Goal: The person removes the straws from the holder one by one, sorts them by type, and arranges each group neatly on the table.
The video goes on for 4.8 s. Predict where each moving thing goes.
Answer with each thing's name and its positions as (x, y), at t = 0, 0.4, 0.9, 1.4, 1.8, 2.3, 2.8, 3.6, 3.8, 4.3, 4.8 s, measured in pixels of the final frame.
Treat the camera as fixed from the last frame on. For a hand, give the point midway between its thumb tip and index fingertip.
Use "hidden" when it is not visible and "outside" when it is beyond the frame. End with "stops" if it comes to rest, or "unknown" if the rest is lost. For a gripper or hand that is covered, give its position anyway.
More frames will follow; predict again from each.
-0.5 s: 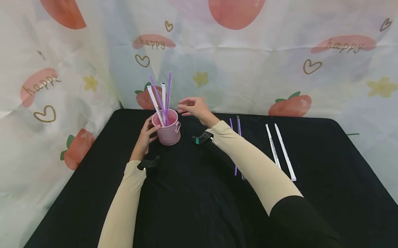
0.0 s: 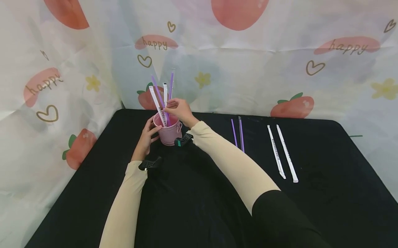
purple straw in clear wrapper: (161, 101) (154, 107) (146, 110) (158, 97) (178, 75) (214, 79) (240, 97) (250, 133) (245, 136) (233, 141) (229, 143)
right hand: (172, 107) (166, 113) (164, 121) (167, 109) (180, 89) (214, 94) (241, 109) (256, 134) (250, 138) (239, 140) (235, 142)

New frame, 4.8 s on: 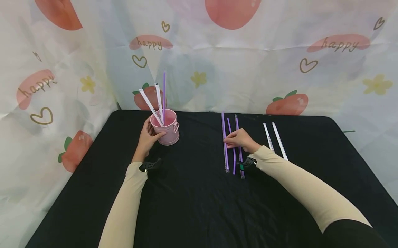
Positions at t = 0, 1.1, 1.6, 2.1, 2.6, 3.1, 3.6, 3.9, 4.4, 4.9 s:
white paper-wrapped straw: (152, 109) (152, 109) (152, 109) (152, 109) (152, 109) (146, 117) (147, 111) (147, 98) (162, 82) (190, 92)
right hand: (231, 141) (231, 142) (219, 115) (181, 102) (165, 113) (158, 121) (158, 117) (157, 103) (170, 84) (195, 94)

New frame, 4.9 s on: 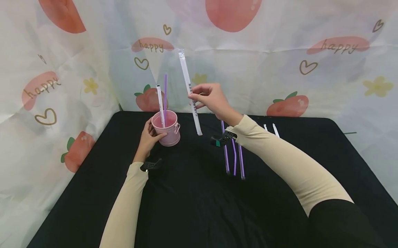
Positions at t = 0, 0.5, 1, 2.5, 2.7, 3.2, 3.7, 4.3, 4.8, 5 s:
white paper-wrapped straw: (190, 93) (227, 111) (274, 120) (295, 145) (295, 144) (293, 147) stops
right hand: (196, 96) (229, 111) (273, 118) (297, 144) (296, 144) (301, 143) (309, 132) (270, 101) (219, 92) (203, 95)

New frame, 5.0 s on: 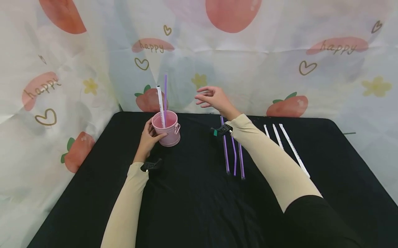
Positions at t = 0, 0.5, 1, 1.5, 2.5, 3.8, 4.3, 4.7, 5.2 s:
white paper-wrapped straw: (162, 107) (162, 107) (160, 108) (150, 117) (150, 115) (175, 83) (216, 85) (251, 101) (291, 119)
right hand: (203, 95) (174, 104) (167, 108) (158, 117) (159, 118) (181, 78) (220, 83) (255, 97) (294, 113)

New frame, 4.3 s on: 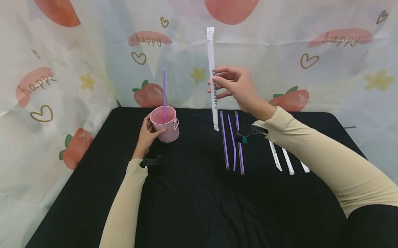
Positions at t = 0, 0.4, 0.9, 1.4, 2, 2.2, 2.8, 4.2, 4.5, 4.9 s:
white paper-wrapped straw: (213, 81) (249, 97) (291, 115) (310, 134) (306, 142) (304, 142) (303, 143) (294, 141) stops
right hand: (218, 78) (255, 92) (294, 108) (311, 125) (307, 134) (306, 134) (304, 136) (298, 107) (270, 98) (230, 96)

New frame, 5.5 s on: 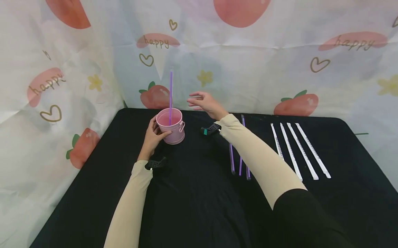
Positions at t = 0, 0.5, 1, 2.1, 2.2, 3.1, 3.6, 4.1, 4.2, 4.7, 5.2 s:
purple straw in clear wrapper: (171, 99) (171, 99) (170, 98) (178, 84) (180, 79) (219, 115) (220, 134) (221, 140) stops
right hand: (196, 99) (181, 96) (176, 94) (184, 76) (186, 72) (223, 101) (224, 120) (227, 126) (226, 127) (225, 130) (225, 131)

